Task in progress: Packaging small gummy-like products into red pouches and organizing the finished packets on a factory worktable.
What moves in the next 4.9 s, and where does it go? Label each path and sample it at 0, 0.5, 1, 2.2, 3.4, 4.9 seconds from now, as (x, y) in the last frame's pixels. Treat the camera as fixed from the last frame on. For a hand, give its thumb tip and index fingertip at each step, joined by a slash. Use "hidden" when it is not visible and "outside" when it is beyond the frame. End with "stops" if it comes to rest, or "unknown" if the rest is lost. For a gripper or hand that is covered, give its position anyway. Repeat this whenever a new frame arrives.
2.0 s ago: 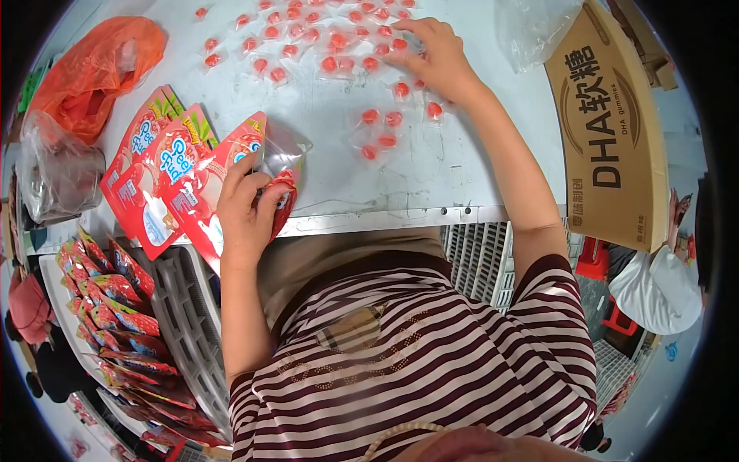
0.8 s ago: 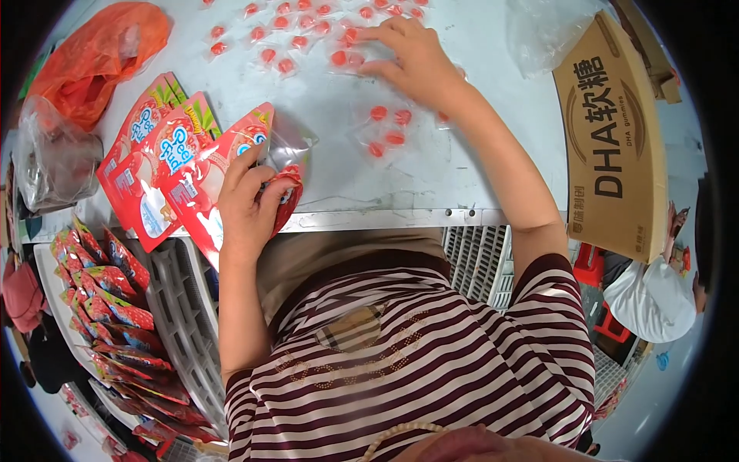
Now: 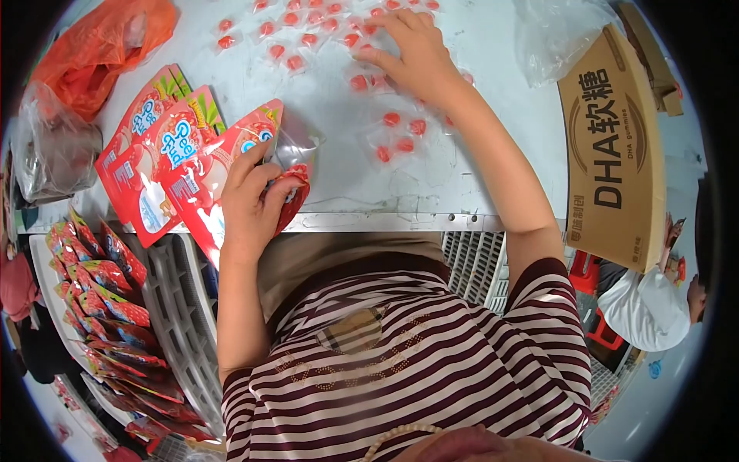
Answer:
red strawberry candy pouch: (230, 178) (228, 179) (231, 177) (298, 149) (307, 133) (341, 134)
handful of wrapped red gummies: (398, 134) (398, 134) (397, 134) (402, 110) (406, 108) (415, 116)
right hand: (362, 55)/(368, 24) (382, 67)/(390, 50) (376, 146)/(360, 97) (409, 49)/(393, 56) (401, 101)/(400, 88) (422, 80)/(402, 88)

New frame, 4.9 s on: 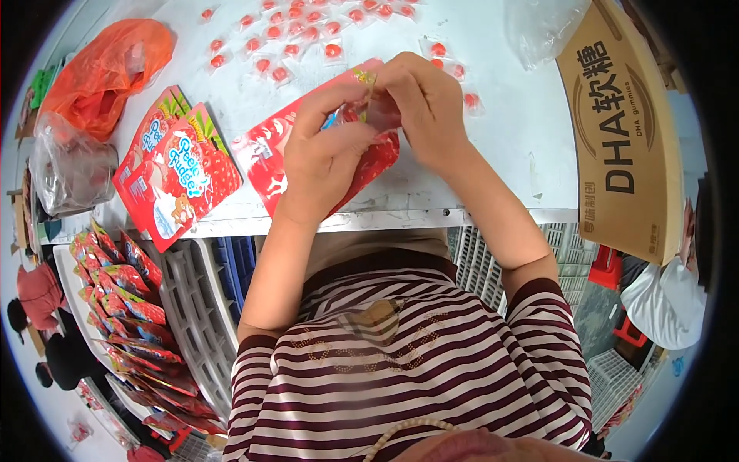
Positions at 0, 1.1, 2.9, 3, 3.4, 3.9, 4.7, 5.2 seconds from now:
red strawberry candy pouch: (314, 139) (327, 151) (317, 124) (314, 124) (308, 129) (337, 120) (328, 118) (336, 114)
handful of wrapped red gummies: (451, 75) (451, 75) (423, 101) (421, 102) (436, 106) (422, 79) (407, 94) (398, 99)
left hand: (369, 136)/(373, 133) (334, 118)/(334, 111) (349, 184)/(366, 159) (348, 182)/(365, 160) (343, 170)/(348, 158) (378, 146)/(381, 131) (385, 145)/(390, 133) (371, 140)/(381, 131)
right hand: (382, 74)/(368, 86) (357, 180)/(363, 139) (403, 129)/(397, 82) (402, 130)/(397, 87) (419, 102)/(427, 95) (455, 23)/(414, 26) (406, 66)/(398, 57) (414, 120)/(393, 69)

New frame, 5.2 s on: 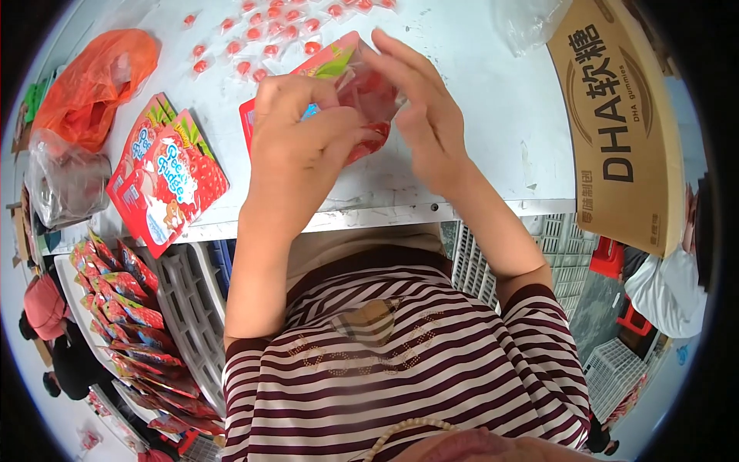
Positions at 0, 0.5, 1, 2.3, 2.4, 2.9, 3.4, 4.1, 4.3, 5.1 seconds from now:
red strawberry candy pouch: (314, 110) (282, 168) (276, 250) (243, 251) (241, 259) (242, 262) (228, 264) (235, 289) (239, 294) (241, 293)
left hand: (352, 135)/(360, 125) (333, 193)/(335, 183) (317, 317)/(255, 268) (218, 310)/(199, 290) (222, 308)/(202, 289) (217, 294)/(200, 285) (218, 303)/(200, 294) (231, 313)/(213, 311) (240, 314)/(219, 316) (240, 317)/(226, 320)
right hand: (391, 112)/(368, 60) (368, 182)/(340, 161) (320, 213)/(286, 212) (279, 192)/(269, 175) (273, 208)/(267, 192) (272, 213)/(269, 201) (254, 218)/(249, 209) (246, 235)/(208, 244) (245, 255)/(232, 269) (263, 255)/(242, 272)

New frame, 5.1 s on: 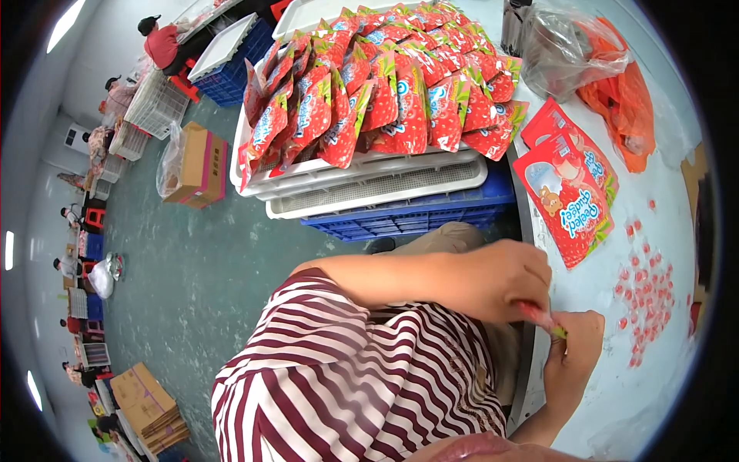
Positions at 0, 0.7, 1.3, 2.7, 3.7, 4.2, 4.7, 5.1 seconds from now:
red strawberry candy pouch: (537, 315) (231, 61) (247, 113) hidden hidden hidden hidden hidden
red strawberry candy pouch: (563, 198) (563, 198) (563, 198) (554, 201) (528, 225) (555, 241) (541, 225) (543, 225)
left hand: (529, 321)/(533, 310) (222, 65)/(228, 57) (205, 137)/(223, 125) (217, 93)/(227, 78) (535, 262)/(533, 256) (538, 281)/(553, 270) (560, 268)/(558, 255) (559, 270)/(558, 258)
right hand: (558, 336)/(556, 323) (576, 326)/(588, 305) (560, 310)/(565, 297) (584, 238)/(615, 234) (551, 288)/(566, 294) (567, 297)/(582, 297) (583, 285)/(599, 275) (606, 293)/(620, 290)

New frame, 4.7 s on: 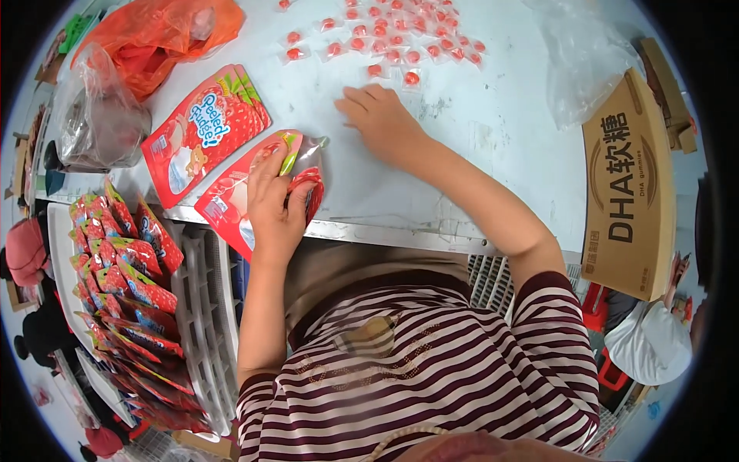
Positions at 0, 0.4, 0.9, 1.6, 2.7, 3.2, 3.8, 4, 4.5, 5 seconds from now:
left hand: (306, 182)/(289, 184) (308, 183)/(293, 185) (309, 184)/(293, 185) (306, 187)/(290, 188) (308, 189)/(291, 187) (311, 188)/(295, 189) (313, 191)/(296, 191) (314, 192)/(297, 190) (314, 193)/(296, 192) (317, 201)/(301, 198)
right hand: (347, 129)/(342, 102) (367, 95)/(371, 70) (388, 78)/(395, 59) (384, 86)/(385, 63) (352, 84)/(349, 59) (331, 100)/(326, 79) (289, 86)/(288, 69) (315, 34)/(321, 19) (315, 21)/(317, 9) (273, 27)/(283, 12)

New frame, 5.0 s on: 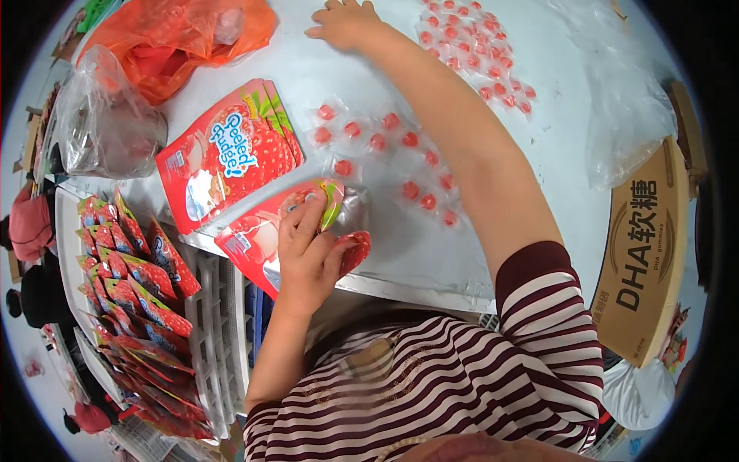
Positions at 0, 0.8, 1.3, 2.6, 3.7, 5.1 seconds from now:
red strawberry candy pouch: (286, 234) (288, 229) (288, 227) (327, 239) (375, 201) (332, 257)
handful of wrapped red gummies: (430, 185) (430, 185) (456, 186) (482, 188) hidden hidden
left hand: (344, 243)/(329, 240) (340, 230)/(328, 217) (340, 228)/(328, 216) (377, 237)/(370, 232) (371, 192)/(373, 183) (323, 250)/(313, 248)
right hand: (309, 35)/(321, 17) (464, 167)/(455, 124) (449, 225)/(450, 150) (454, 187)/(469, 179) (383, 160)/(394, 174) (333, 301)/(340, 258)

